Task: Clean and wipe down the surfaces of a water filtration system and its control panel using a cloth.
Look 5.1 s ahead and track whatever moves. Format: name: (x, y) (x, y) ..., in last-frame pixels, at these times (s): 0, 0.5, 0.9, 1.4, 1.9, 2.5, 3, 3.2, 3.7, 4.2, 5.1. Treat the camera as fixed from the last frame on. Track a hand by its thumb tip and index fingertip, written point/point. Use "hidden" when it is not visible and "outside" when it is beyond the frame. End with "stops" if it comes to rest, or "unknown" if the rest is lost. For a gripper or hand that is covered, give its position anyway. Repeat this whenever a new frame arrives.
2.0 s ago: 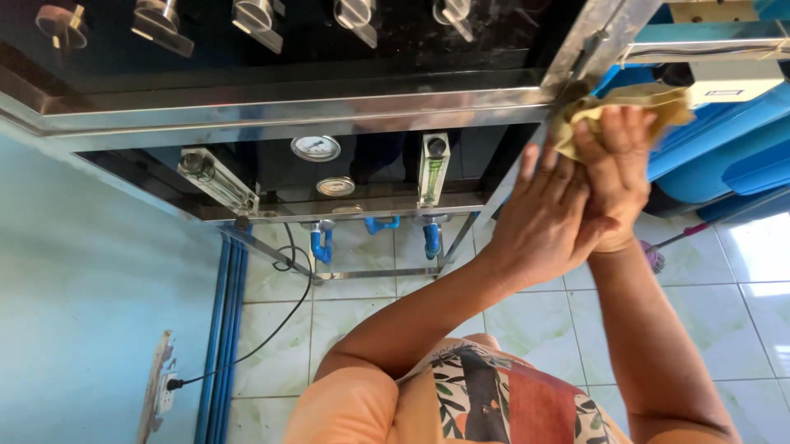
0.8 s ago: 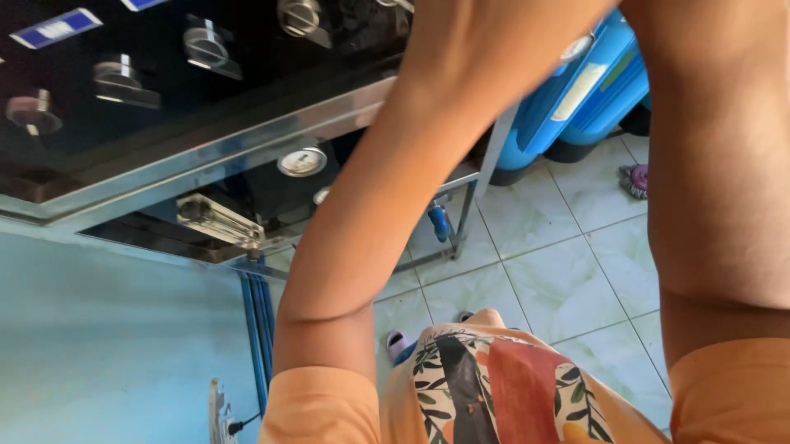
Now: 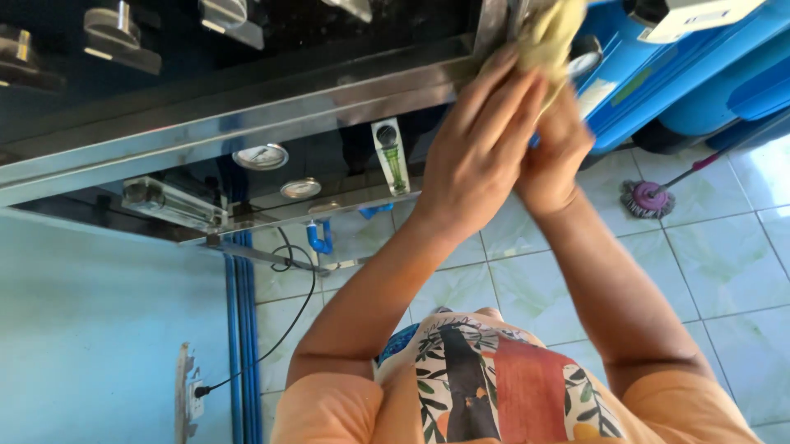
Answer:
yellow cleaning cloth: (548, 43) (501, 146) (478, 173) (464, 106) (464, 145) (481, 112) (451, 175) (453, 161) (470, 105) (478, 118) (412, 115)
left hand: (516, 120)/(539, 78) (484, 192)/(486, 165) (471, 211)/(471, 184) (467, 167)/(450, 115) (478, 189)/(459, 145) (491, 174)/(464, 121) (474, 231)/(461, 188) (487, 219)/(473, 172) (493, 186)/(468, 124) (404, 189)/(403, 148) (454, 160)/(435, 128)
right hand: (514, 104)/(525, 68) (480, 175)/(487, 147) (481, 208)/(474, 181) (433, 137)/(443, 100) (452, 176)/(458, 142) (442, 133)/(452, 90) (444, 214)/(440, 181) (454, 192)/(451, 164) (445, 134)/(453, 117) (395, 161)/(401, 104) (445, 133)/(431, 92)

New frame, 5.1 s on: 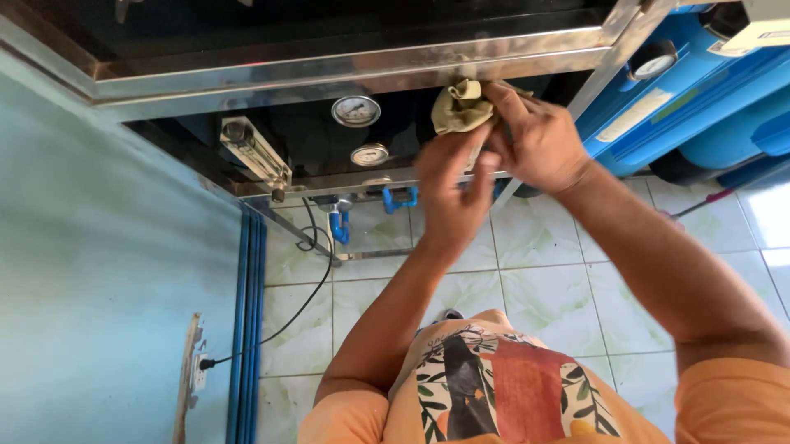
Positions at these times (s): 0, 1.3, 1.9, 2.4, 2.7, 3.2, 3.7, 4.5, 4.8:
yellow cleaning cloth: (464, 107) (480, 128) (474, 164) (524, 109) (501, 140) (481, 172) (477, 179) (466, 163) (421, 166)
left hand: (500, 156)/(488, 122) (484, 171)/(481, 153) (503, 201)/(477, 170) (533, 182)/(510, 137) (509, 192)/(497, 170) (492, 219)/(476, 189) (490, 214)/(479, 192) (470, 207)/(457, 185) (427, 214)/(418, 197)
right hand: (491, 129)/(486, 87) (464, 157)/(474, 123) (459, 190)/(466, 163) (495, 146)/(509, 116) (483, 178)/(497, 143) (469, 199)/(488, 170) (471, 207)/(499, 168) (450, 199)/(466, 161) (405, 208)/(407, 173)

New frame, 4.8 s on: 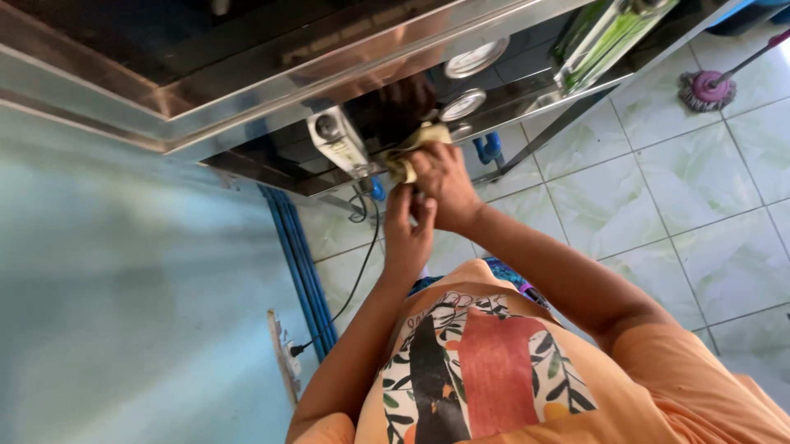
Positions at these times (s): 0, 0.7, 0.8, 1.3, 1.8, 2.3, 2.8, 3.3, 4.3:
yellow cleaning cloth: (413, 150) (476, 138) (487, 129) (481, 120) (477, 131) (507, 121) (507, 166) (459, 78) (480, 105)
left hand: (433, 200)/(419, 184) (505, 167)/(492, 147) (518, 162)/(505, 144) (483, 175)/(479, 163) (499, 167)/(494, 149) (533, 161)/(519, 127) (503, 174)/(500, 166) (483, 131)/(454, 80) (484, 143)/(476, 116)
right hand: (409, 198)/(401, 161) (498, 162)/(496, 119) (514, 158)/(520, 114) (466, 167)/(463, 140) (496, 152)/(492, 123) (548, 136)/(539, 110) (509, 181)/(521, 158) (457, 99)/(476, 47) (473, 136)/(477, 99)

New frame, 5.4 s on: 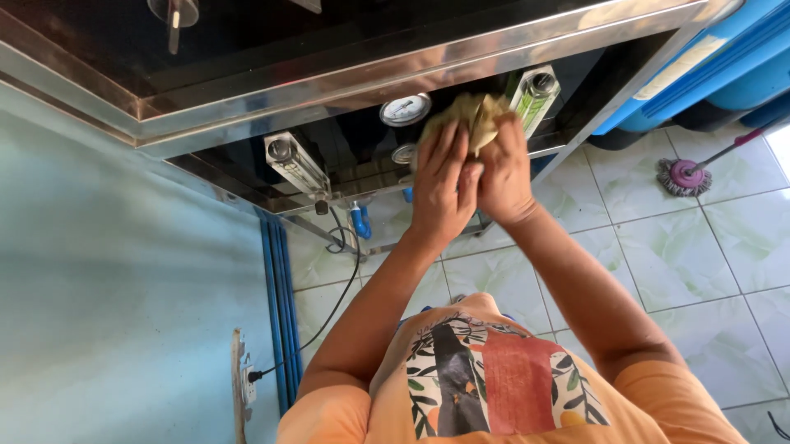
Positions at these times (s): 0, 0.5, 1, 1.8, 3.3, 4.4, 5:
yellow cleaning cloth: (472, 118) (450, 144) (485, 88) (502, 72) (496, 99) (540, 84) (483, 117)
left hand: (476, 162)/(464, 131) (456, 175)/(447, 153) (484, 149)/(473, 107) (505, 124)/(497, 83) (491, 152)/(484, 111) (549, 136)/(533, 84) (495, 176)/(475, 128)
right hand: (461, 157)/(466, 122) (448, 175)/(447, 144) (467, 112)/(488, 70) (491, 97)/(506, 66) (465, 125)/(480, 103) (516, 98)/(532, 78) (467, 137)/(483, 113)

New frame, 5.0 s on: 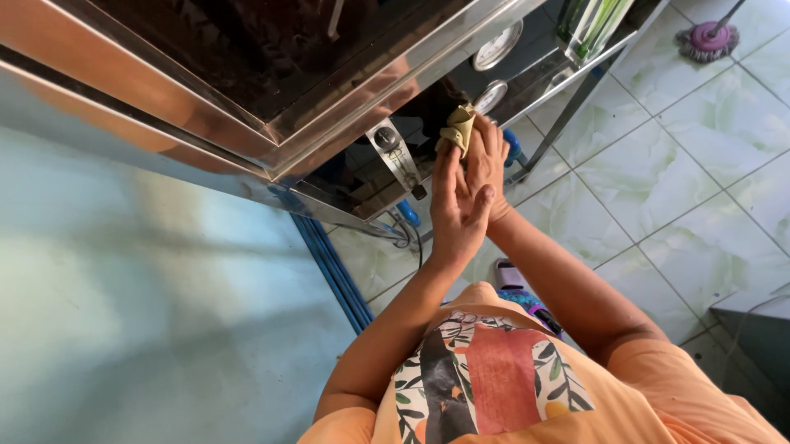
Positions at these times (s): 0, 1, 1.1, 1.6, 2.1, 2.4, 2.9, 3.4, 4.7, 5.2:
yellow cleaning cloth: (459, 128) (479, 129) (500, 103) (516, 85) (478, 124) (447, 151) (531, 80) (464, 142) (446, 127) (420, 147)
left hand: (492, 187)/(455, 146) (533, 157)/(487, 114) (546, 148)/(507, 95) (538, 139)/(504, 96) (516, 172)/(475, 132) (505, 179)/(454, 148) (553, 110)/(533, 81) (478, 185)/(452, 155) (479, 195)/(462, 138) (452, 216)/(447, 169)
right hand: (451, 153)/(460, 120) (491, 123)/(489, 108) (509, 100)/(512, 80) (506, 99)/(517, 80) (475, 137)/(482, 137) (456, 153)/(462, 151) (528, 103)/(536, 91) (469, 170)/(467, 172) (468, 136)/(452, 108) (429, 172)/(419, 142)

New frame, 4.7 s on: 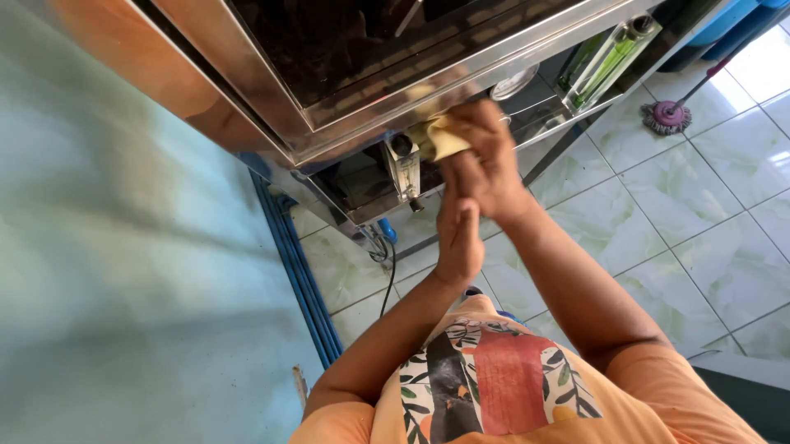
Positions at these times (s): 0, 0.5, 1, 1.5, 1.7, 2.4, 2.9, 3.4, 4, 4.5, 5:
yellow cleaning cloth: (442, 136) (412, 156) (453, 126) (426, 164) (446, 119) (436, 147) (443, 153) (412, 148) (399, 158) (496, 195) (447, 175)
left hand: (469, 199)/(454, 149) (438, 223)/(435, 181) (467, 190)/(450, 147) (438, 202)/(432, 182) (463, 171)/(450, 123) (452, 185)/(438, 155) (447, 197)/(441, 173) (437, 229)/(417, 181) (422, 244)/(386, 195) (446, 249)/(436, 222) (470, 225)/(464, 200)
right hand: (461, 146)/(448, 119) (419, 180)/(412, 150) (467, 125)/(464, 112) (435, 175)/(428, 157) (467, 134)/(468, 105) (450, 158)/(456, 133) (439, 175)/(428, 157) (413, 193)/(395, 168) (398, 188)/(379, 156) (504, 202)/(493, 195) (426, 145)/(423, 134)

